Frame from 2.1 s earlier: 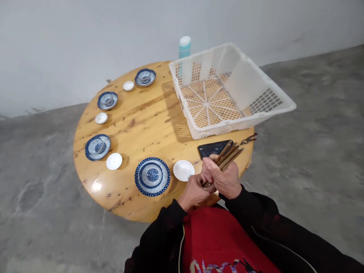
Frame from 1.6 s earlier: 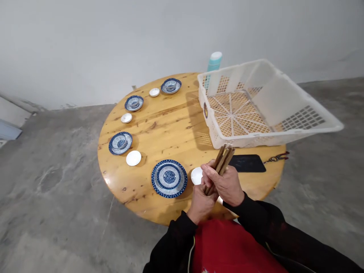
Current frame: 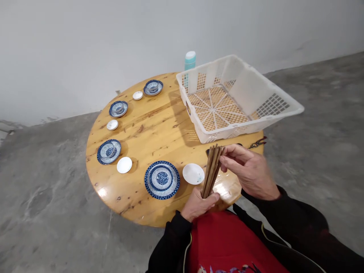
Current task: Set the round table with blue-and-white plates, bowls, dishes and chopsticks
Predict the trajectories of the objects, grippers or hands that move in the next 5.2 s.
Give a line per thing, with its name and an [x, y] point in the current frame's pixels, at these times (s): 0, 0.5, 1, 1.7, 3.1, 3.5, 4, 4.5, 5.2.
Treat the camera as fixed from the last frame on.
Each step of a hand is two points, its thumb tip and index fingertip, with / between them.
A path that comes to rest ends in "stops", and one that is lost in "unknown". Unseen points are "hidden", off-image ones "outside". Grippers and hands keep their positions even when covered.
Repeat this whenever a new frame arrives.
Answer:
bundle of wooden chopsticks: [211, 173] [205, 175] [182, 177] [174, 176] [185, 180] [186, 180] [192, 181] [196, 182] [181, 190]
pair of wooden chopsticks: hidden hidden [211, 167] [202, 165] [198, 172] stops
left hand: [221, 194]/[210, 203] [213, 198]/[204, 207] [195, 197]/[196, 207] [186, 200]/[192, 205] [199, 199]/[205, 206] [199, 199]/[206, 206] [205, 200]/[212, 207] [209, 201]/[216, 208] [191, 206]/[198, 210]
right hand: [216, 159]/[220, 159] [209, 161]/[210, 163] [214, 149]/[218, 151] [195, 167]/[200, 166] [190, 160]/[198, 158] [186, 160]/[194, 160] [186, 161]/[194, 160] [187, 162]/[193, 160] [204, 162]/[209, 163]

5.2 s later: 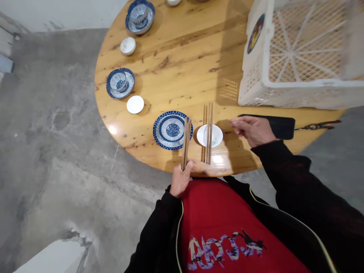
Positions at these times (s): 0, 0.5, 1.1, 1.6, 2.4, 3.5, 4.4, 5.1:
bundle of wooden chopsticks: [186, 144] [205, 149] [198, 157] [165, 157] [135, 184] [106, 155] [127, 121] [90, 115]
left hand: [191, 160]/[195, 165] [210, 169]/[212, 178] [211, 176]/[213, 184] [174, 181]/[180, 184] [144, 204]/[158, 203] [113, 170]/[124, 175] [116, 132]/[118, 136] [94, 130]/[102, 138]
right hand: [228, 122]/[233, 125] [207, 157]/[205, 154] [214, 153]/[210, 156] [212, 150]/[213, 151] [126, 196]/[137, 190] [99, 156]/[109, 156] [99, 117]/[103, 113] [72, 99]/[80, 97]

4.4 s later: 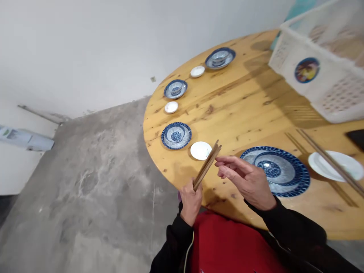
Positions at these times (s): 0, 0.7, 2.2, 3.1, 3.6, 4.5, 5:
bundle of wooden chopsticks: [207, 165] [191, 167] [177, 154] [190, 155] [196, 153] [195, 162] [203, 165]
pair of wooden chopsticks: hidden hidden [216, 161] [202, 161] [200, 161] [200, 167] [203, 161]
left hand: [198, 182]/[200, 187] [191, 186]/[190, 194] [180, 171]/[184, 178] [189, 169]/[189, 178] [192, 168]/[198, 170] [196, 176]/[194, 182] [195, 176]/[196, 182]
right hand: [219, 167]/[215, 162] [202, 153]/[200, 149] [231, 157]/[224, 163] [206, 158]/[205, 164] [207, 159]/[204, 165] [210, 152]/[211, 162] [209, 152]/[213, 169]

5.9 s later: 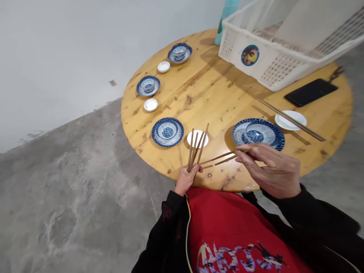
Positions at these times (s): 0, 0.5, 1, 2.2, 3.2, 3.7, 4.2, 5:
bundle of wooden chopsticks: [195, 149] [200, 150] [198, 150] [183, 151] [180, 149] [182, 170] [184, 177] [129, 187]
pair of wooden chopsticks: [233, 155] [232, 152] [235, 151] [197, 141] stops
left hand: [199, 164]/[201, 172] [204, 165]/[205, 173] [202, 165]/[205, 173] [198, 160]/[198, 168] [189, 158]/[192, 163] [196, 175]/[201, 182] [199, 185]/[208, 189] [139, 199]/[151, 204]
right hand: [237, 151]/[236, 157] [243, 147]/[241, 151] [247, 146]/[243, 150] [194, 126]/[199, 125] [200, 121]/[203, 124] [209, 157]/[206, 160] [198, 160]/[195, 164] [120, 188]/[130, 193]

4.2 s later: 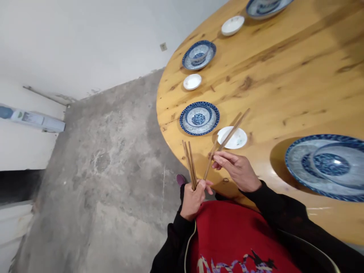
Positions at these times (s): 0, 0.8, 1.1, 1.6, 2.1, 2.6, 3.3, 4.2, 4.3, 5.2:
bundle of wooden chopsticks: [192, 165] [142, 154] [144, 142] [141, 114] [151, 95] [159, 66] [163, 75] [168, 79] [167, 78] [160, 84]
pair of wooden chopsticks: hidden hidden hidden hidden [148, 97] [150, 71] [155, 78] [164, 78] [164, 79] [161, 84]
left hand: [203, 179]/[213, 186] [148, 166]/[157, 174] [148, 152]/[151, 159] [141, 126]/[145, 131] [144, 102]/[149, 114] [154, 78]/[159, 85] [157, 82]/[161, 91] [157, 86]/[160, 97] [156, 86]/[159, 96] [162, 93]/[166, 97]
right hand: [213, 156]/[210, 159] [134, 152]/[141, 158] [134, 138]/[140, 137] [135, 105]/[139, 110] [144, 82]/[148, 90] [150, 68]/[151, 72] [157, 74]/[158, 79] [156, 70]/[158, 77] [157, 71]/[160, 78] [153, 77]/[153, 80]

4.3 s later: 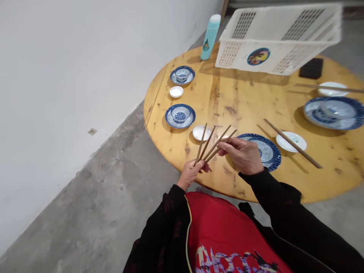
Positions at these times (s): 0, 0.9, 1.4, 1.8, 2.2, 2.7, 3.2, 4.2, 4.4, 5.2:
bundle of wooden chopsticks: [204, 144] [213, 154] [211, 149] [211, 149] [213, 150] [213, 153] [226, 158] [233, 163] [229, 156] [228, 150]
pair of wooden chopsticks: [220, 145] [218, 152] [217, 156] [219, 155] [223, 158] [222, 162] [245, 164] hidden hidden hidden
left hand: [204, 160]/[208, 167] [215, 160]/[218, 161] [214, 160]/[216, 158] [214, 161]/[217, 157] [219, 166]/[222, 168] [217, 169]/[218, 174] [228, 178]/[229, 185] [236, 189]/[236, 188] [226, 177]/[226, 167] [216, 171]/[218, 158]
right hand: [217, 143]/[219, 147] [218, 152]/[217, 155] [217, 153]/[216, 156] [220, 154]/[218, 156] [225, 154]/[226, 159] [226, 156]/[226, 160] [241, 146]/[233, 147] [226, 148]/[224, 156] [224, 146]/[227, 152] [226, 139]/[231, 148]

